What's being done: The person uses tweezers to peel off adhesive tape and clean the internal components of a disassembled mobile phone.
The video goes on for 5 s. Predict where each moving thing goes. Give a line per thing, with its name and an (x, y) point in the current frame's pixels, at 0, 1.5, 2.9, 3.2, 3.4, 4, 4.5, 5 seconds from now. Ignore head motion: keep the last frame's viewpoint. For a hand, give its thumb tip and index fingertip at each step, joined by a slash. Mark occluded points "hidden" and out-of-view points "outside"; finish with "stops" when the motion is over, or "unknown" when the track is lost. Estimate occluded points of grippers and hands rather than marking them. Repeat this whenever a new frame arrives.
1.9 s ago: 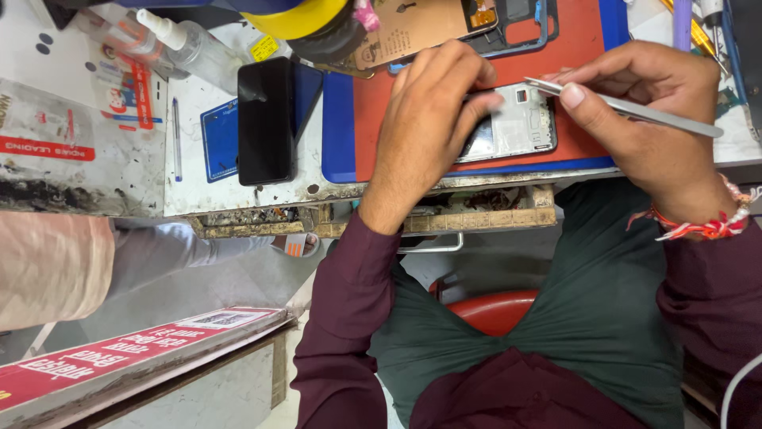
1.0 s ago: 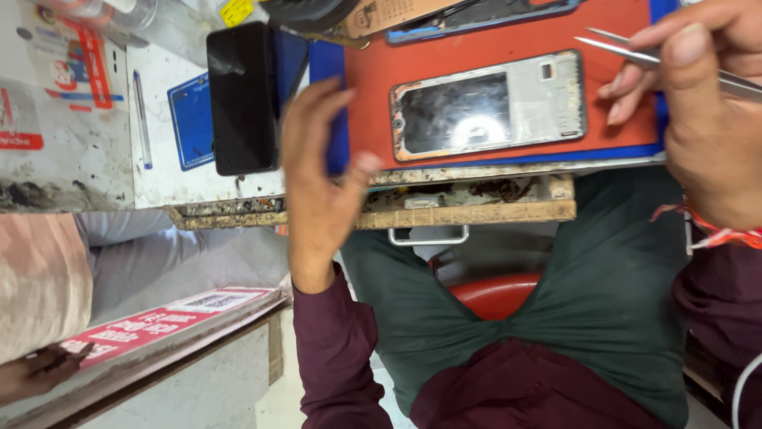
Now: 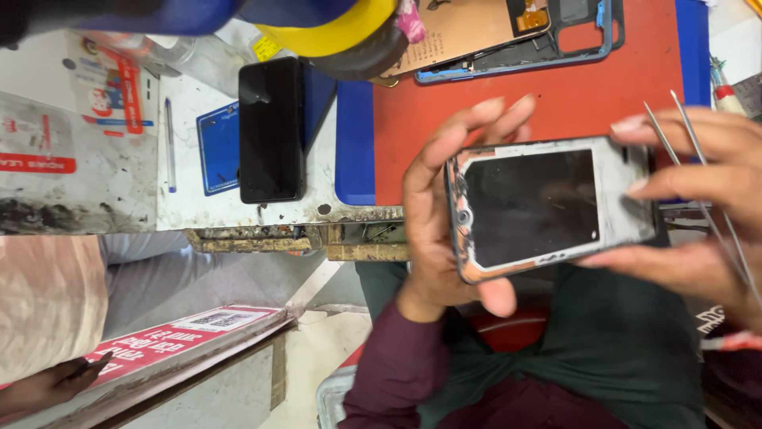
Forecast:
metal tweezers: (708, 200) (573, 248) (584, 224) (589, 231) (588, 224) (585, 236) stops
disassembled silver phone frame with black panel: (550, 205) (527, 193) (529, 212) stops
left hand: (504, 313)/(452, 138) (438, 143)/(568, 122) (481, 155)/(529, 167) (481, 159)/(528, 169) (484, 156)/(531, 168) (484, 149)/(533, 161) stops
right hand: (585, 257)/(636, 178) (540, 241)/(546, 218) (550, 233)/(555, 219) stops

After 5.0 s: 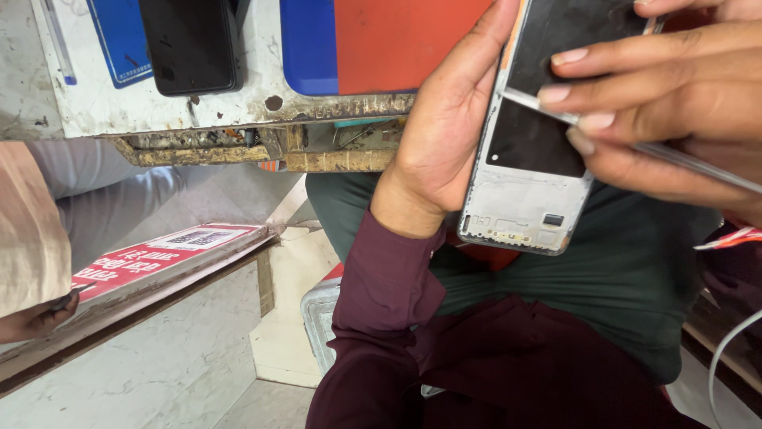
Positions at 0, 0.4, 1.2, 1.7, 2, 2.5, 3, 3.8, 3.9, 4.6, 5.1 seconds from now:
metal tweezers: (635, 143) (636, 149) (638, 140) (634, 147) (635, 147) (635, 145) (629, 151) (623, 169) (623, 166) (668, 70) (674, 60)
disassembled silver phone frame with black panel: (552, 112) (553, 112) (553, 112) (553, 112) (554, 110) (554, 111) (550, 111) (551, 110) (550, 107) (582, 49) (586, 41)
left hand: (497, 21)/(568, 34) (494, 25)/(570, 34) (496, 14)/(566, 38) (498, 16)/(577, 30) (498, 15)/(576, 30) (496, 18)/(568, 38) (490, 15)/(563, 37) (492, 17)/(574, 35) (492, 13)/(572, 34) outside outside
right hand: (585, 150)/(601, 129) (581, 159)/(597, 139) (589, 156)/(599, 129) (586, 156)/(604, 132) (586, 154)/(606, 131) (583, 160)/(602, 135) (573, 158)/(593, 136) (569, 170)/(586, 146) (571, 160)/(583, 145) (612, 85)/(635, 63) (602, 74)/(638, 60)

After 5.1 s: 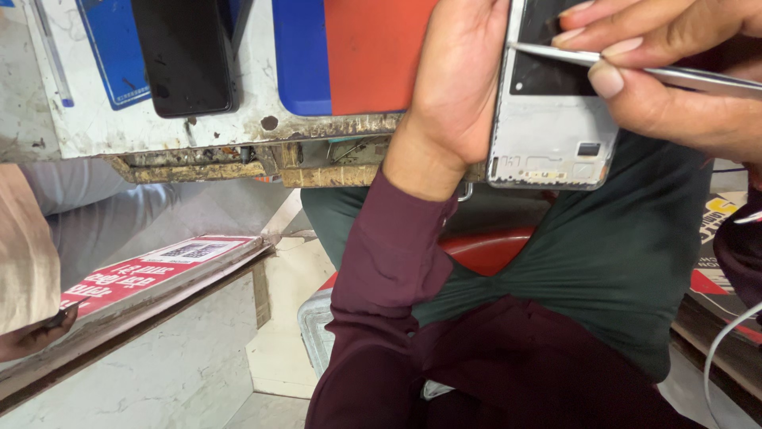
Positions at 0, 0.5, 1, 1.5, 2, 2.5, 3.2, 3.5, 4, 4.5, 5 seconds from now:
metal tweezers: (649, 72) (642, 110) (670, 88) (718, 84) (658, 122) (642, 104) (616, 106) (615, 108) (620, 91) (595, 97) (584, 101)
disassembled silver phone frame with black panel: (568, 54) (555, 67) (565, 51) (641, 13) (563, 47) (567, 49) (562, 47) (562, 37) (599, 8) stops
left hand: outside outside outside/(574, 0) (569, 130)/outside (512, 142)/(480, 61) (589, 166)/(475, 49) (542, 187)/(453, 66) (528, 161)/(455, 33) (524, 134)/outside (543, 139)/(477, 76) (546, 133)/(468, 66)
right hand: (583, 84)/(616, 72) (596, 113)/(623, 97) (615, 107)/(651, 71) (682, 64)/(703, 57) (601, 105)/(632, 82) (605, 94)/(628, 73) (583, 81)/(608, 75) (577, 81)/(605, 75) (593, 76)/(612, 69) (547, 73)/(568, 61) (550, 78)/(575, 78)

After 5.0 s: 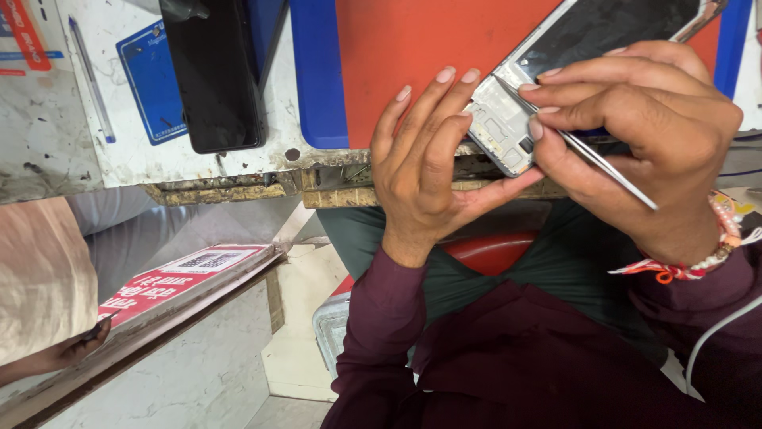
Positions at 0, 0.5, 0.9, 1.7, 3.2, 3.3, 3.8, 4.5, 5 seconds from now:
metal tweezers: (574, 142) (562, 157) (567, 144) (560, 148) (610, 107) (599, 116) (594, 125) (603, 116) (604, 117)
left hand: (542, 167)/(468, 113) (531, 170)/(469, 117) (530, 163)/(468, 125) (529, 164)/(468, 130) (531, 166)/(485, 105) stops
right hand: (543, 122)/(565, 123) (530, 140)/(548, 142) (527, 125)/(547, 126) (515, 128)/(538, 133) (556, 94)/(578, 101) (556, 94)/(579, 100) (556, 94)/(580, 97) (564, 96)/(581, 103) (570, 93)/(588, 97)

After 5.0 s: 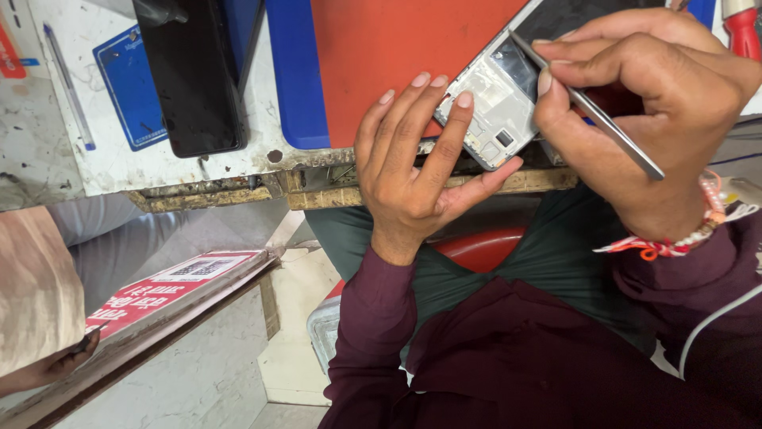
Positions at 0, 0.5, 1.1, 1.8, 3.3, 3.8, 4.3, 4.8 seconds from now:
metal tweezers: (585, 104) (578, 108) (579, 111) (585, 116) (571, 111) (573, 110) (569, 115) (582, 111)
right hand: (552, 81)/(568, 84) (543, 80)/(565, 84) (541, 79)/(564, 83) (533, 80)/(559, 86) (528, 78)/(557, 87) (528, 84)/(557, 90) stops

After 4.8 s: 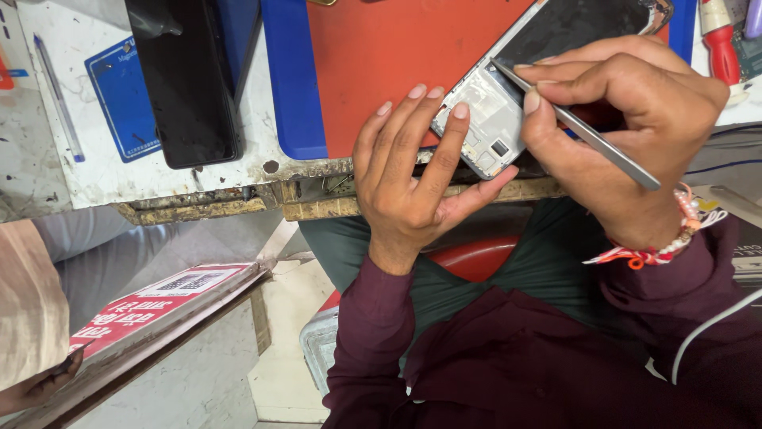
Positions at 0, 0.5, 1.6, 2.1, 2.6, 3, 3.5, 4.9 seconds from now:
metal tweezers: (573, 123) (567, 126) (562, 134) (541, 147) (541, 148) (537, 156) (541, 143) (542, 144)
left hand: (514, 166)/(463, 107) (513, 169)/(462, 108) (512, 169)/(461, 110) (511, 167)/(446, 128) (508, 171)/(449, 139) stops
right hand: (523, 100)/(547, 100) (529, 97)/(547, 103) (521, 104)/(545, 111) (509, 133)/(530, 127) (501, 127)/(523, 131) (497, 135)/(520, 139) (499, 126)/(521, 127) (505, 119)/(525, 123)

